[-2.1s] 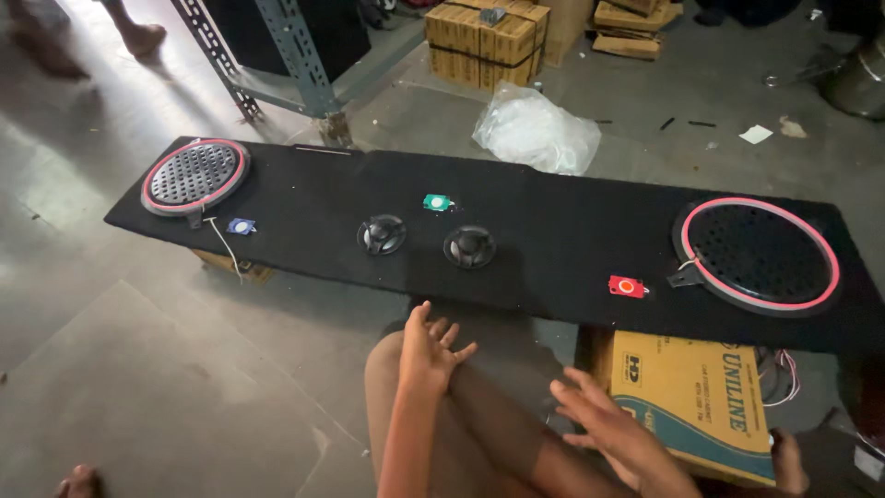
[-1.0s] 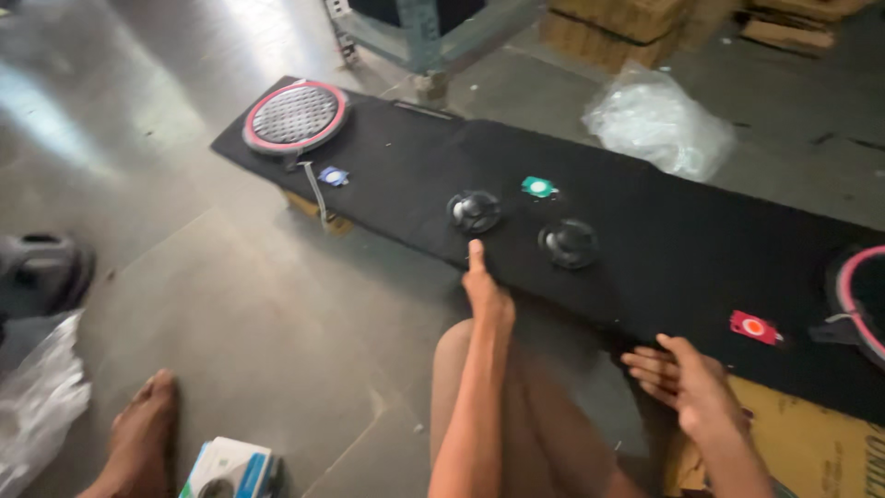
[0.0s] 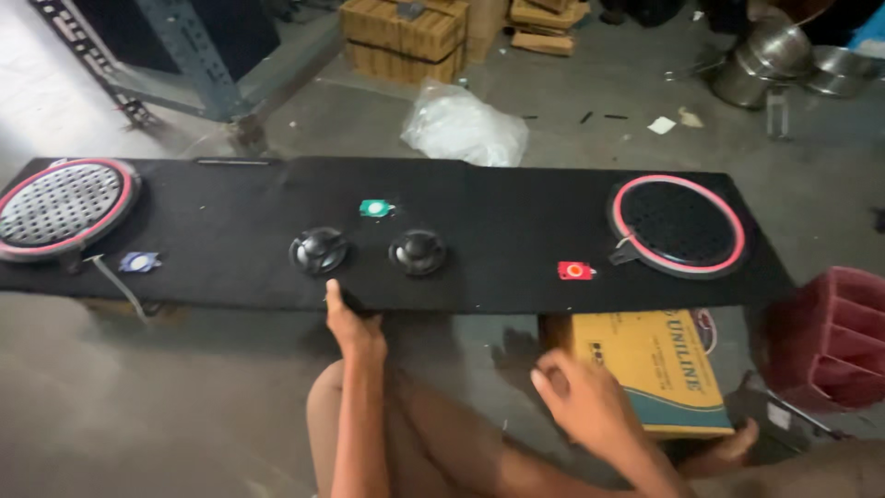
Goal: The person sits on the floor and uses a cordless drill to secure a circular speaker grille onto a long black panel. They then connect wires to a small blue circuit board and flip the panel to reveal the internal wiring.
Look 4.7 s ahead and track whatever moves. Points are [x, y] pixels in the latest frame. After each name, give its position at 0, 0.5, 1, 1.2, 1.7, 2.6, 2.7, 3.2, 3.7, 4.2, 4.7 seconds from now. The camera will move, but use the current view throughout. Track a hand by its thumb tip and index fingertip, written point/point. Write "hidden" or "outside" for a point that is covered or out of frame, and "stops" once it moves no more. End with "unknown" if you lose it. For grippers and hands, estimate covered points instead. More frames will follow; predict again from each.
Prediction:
long black speaker panel: [408, 235] [426, 235] [428, 236] [442, 228] [451, 229] [500, 232] [512, 226] [588, 222] [686, 228] [753, 239] [747, 234]
yellow cardboard box: [643, 371] [687, 372] [689, 334] [685, 302] outside stops
thin white wire: [122, 288] [122, 288] [122, 288] [122, 288] [122, 288] [122, 288] [122, 288] [122, 288] [122, 288] [122, 288] [584, 330]
left hand: [330, 280]/[347, 270] [360, 281]/[373, 281] [374, 284]/[384, 283] [408, 283]/[413, 279] [309, 396]/[310, 386] [117, 341]/[47, 367] [133, 336]/[66, 361] [242, 318]/[168, 327] [359, 355]/[295, 344] [434, 387]/[381, 375] [516, 349]/[515, 322]
right hand: [543, 382]/[550, 372] [620, 434]/[682, 382] [637, 391]/[691, 324] [657, 355]/[694, 290] [515, 307]/[526, 304] [488, 282]/[494, 281] [498, 278]/[503, 276] [577, 271]/[578, 266] [705, 286]/[707, 282] [793, 300]/[793, 295] [614, 361]/[619, 343]

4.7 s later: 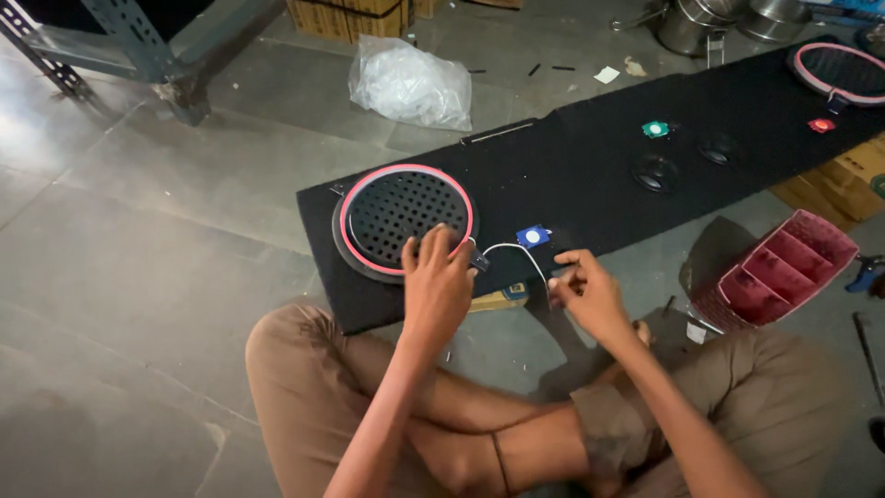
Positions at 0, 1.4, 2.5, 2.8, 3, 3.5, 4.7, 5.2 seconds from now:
thin white wire: [527, 256] [494, 264] [468, 245] [474, 251] [468, 244] [469, 245] [480, 253] [505, 285]
left hand: [466, 273]/[463, 247] [462, 244]/[475, 240] [448, 252]/[451, 238] [454, 270]/[449, 245] [455, 270]/[450, 243] [455, 272]/[446, 249] [460, 276]/[457, 253] [487, 277]/[493, 248]
right hand: [554, 280]/[558, 264] [507, 270]/[502, 260] [488, 253]/[482, 248] [498, 252]/[492, 249] [486, 247]/[480, 245] [487, 244]/[482, 241] [496, 245]/[492, 234] [521, 284]/[514, 255]

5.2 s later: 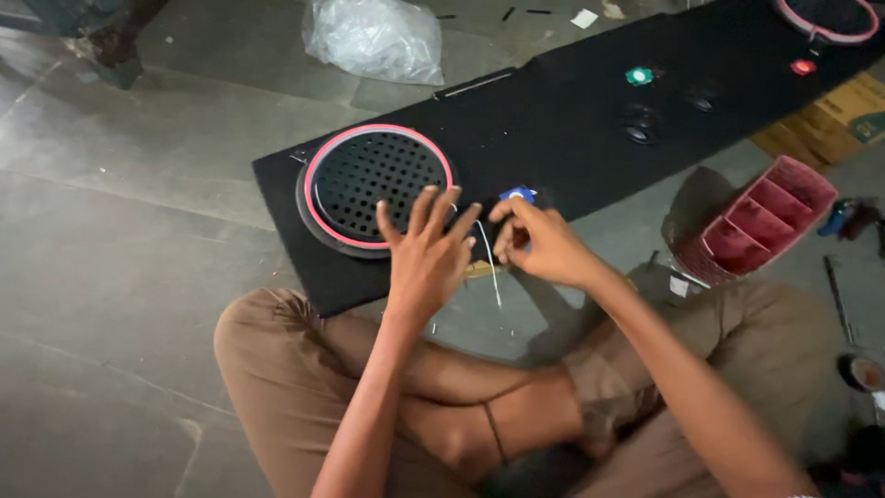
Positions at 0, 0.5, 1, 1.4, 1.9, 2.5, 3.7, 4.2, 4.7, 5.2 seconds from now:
cordless drill: hidden outside [872, 467] outside outside [718, 199] [505, 122] [637, 331] [740, 362] [730, 335]
short screwdriver bit: hidden hidden [877, 384] [804, 344] [703, 288] [563, 211] [475, 208] [529, 246] [670, 248] hidden
thin white wire: [488, 253] [474, 209] [477, 213] [490, 237] [490, 237] [461, 253] [463, 262] [475, 238] stops
left hand: [469, 244]/[473, 213] [492, 246]/[481, 249] [496, 248]/[489, 250] [457, 229]/[450, 237] [470, 231]/[457, 228] [453, 234]/[450, 224] [446, 237]/[442, 229] [560, 237]/[577, 246] [705, 261]/[693, 274] [685, 254]/[681, 273]
right hand: [504, 249]/[496, 219] [797, 229]/[804, 219] [867, 472]/outside outside/[874, 442] outside [707, 234]/[723, 184] [527, 175]/[548, 153] [589, 352]/[624, 328] [684, 358]/[745, 321] [676, 341]/[743, 318]

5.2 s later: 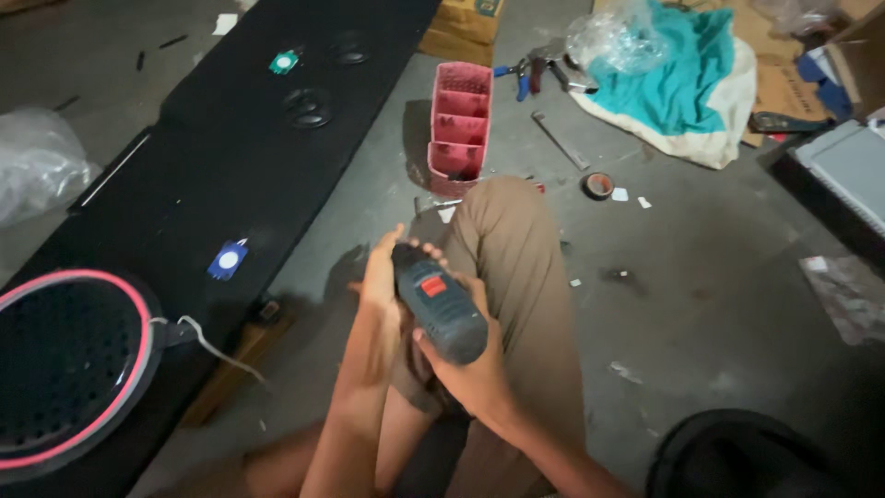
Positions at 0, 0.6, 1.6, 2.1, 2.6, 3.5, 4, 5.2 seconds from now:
cordless drill: [440, 304] [324, 451] [378, 481] outside outside outside [288, 488] [345, 444]
long metal drill bit: hidden hidden hidden [317, 423] outside [238, 476] [107, 395] [144, 337]
left hand: [401, 229]/[411, 247] [284, 366]/[304, 362] [305, 396]/[304, 386] [268, 446]/[351, 406] outside/[322, 458] [221, 495]/[304, 477] [159, 399]/[201, 391] [167, 344]/[212, 350]
right hand: [415, 332]/[445, 278] [634, 205]/[641, 193] [570, 202]/[571, 207] [338, 359]/[300, 382] [271, 429]/[206, 488] [268, 431]/[214, 459] outside/[241, 468] [324, 430]/[300, 378]

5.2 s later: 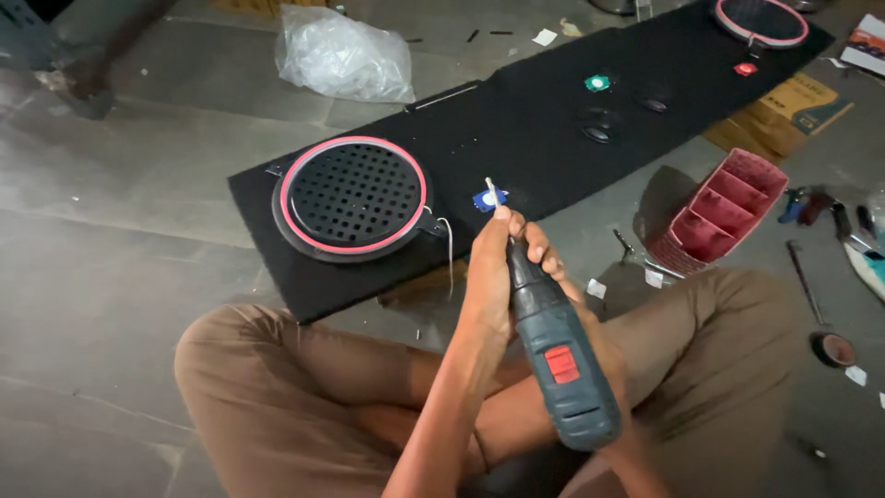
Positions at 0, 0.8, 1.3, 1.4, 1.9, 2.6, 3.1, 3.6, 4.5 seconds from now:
cordless drill: [560, 357] [565, 355] [565, 379] [562, 379] [557, 396] [559, 393] [580, 377] [619, 244] [520, 123]
long metal drill bit: [494, 195] [489, 196] [538, 213] [547, 210] [594, 231] [555, 227] [573, 213] [486, 228] [456, 208]
thin white wire: [449, 246] [449, 246] [449, 246] [449, 246] [449, 246] [449, 246] [449, 246] [444, 232] [426, 217]
left hand: [503, 208]/[519, 231] [498, 207]/[514, 231] [576, 266]/[573, 224] [583, 271]/[587, 226] [603, 318]/[640, 268] [542, 224]/[547, 242] [541, 246]/[526, 238] [451, 248]/[433, 248] [403, 235]/[388, 234]
right hand: [538, 340]/[554, 290] [544, 342]/[561, 299] [552, 342]/[572, 301] [554, 346]/[574, 305] [573, 357]/[595, 320] [578, 348]/[599, 316] [589, 353]/[610, 324] [585, 288]/[587, 262] [509, 167]/[508, 152]

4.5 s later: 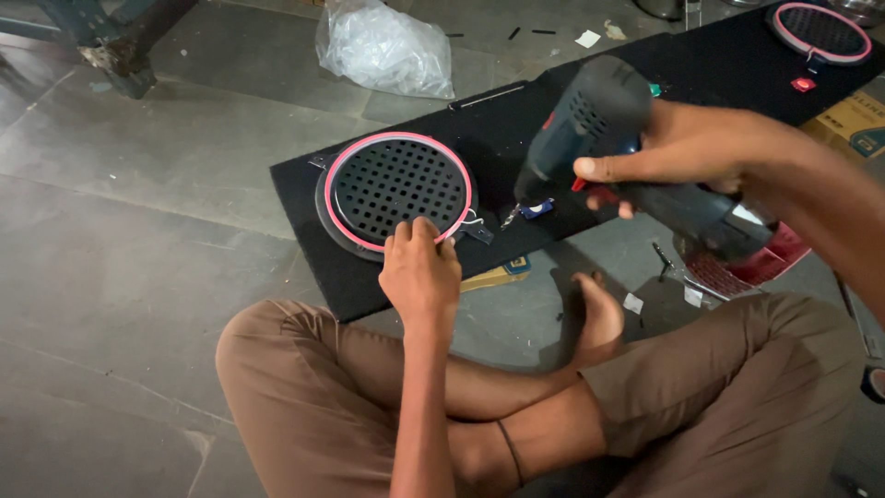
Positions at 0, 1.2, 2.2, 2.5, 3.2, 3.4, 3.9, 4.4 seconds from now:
cordless drill: [588, 131] [566, 110] [526, 109] [521, 108] [514, 109] [512, 108] [512, 109] [515, 122]
thin white wire: [470, 221] [493, 273] [461, 270] [464, 268] [485, 280] [482, 286] [490, 265] [490, 261]
left hand: [446, 239]/[432, 237] [502, 253]/[487, 224] [467, 241]/[462, 217] [473, 243]/[466, 216] [486, 250]/[473, 245] [480, 258]/[468, 252] [493, 245]/[465, 240] [562, 50]/[538, 17]
right hand: [575, 177]/[568, 161] [588, 146]/[628, 111] [580, 145]/[593, 106] [579, 135]/[587, 97] [579, 130]/[580, 94] [581, 128]/[580, 93] [584, 129]/[581, 97] [579, 145]/[580, 101]

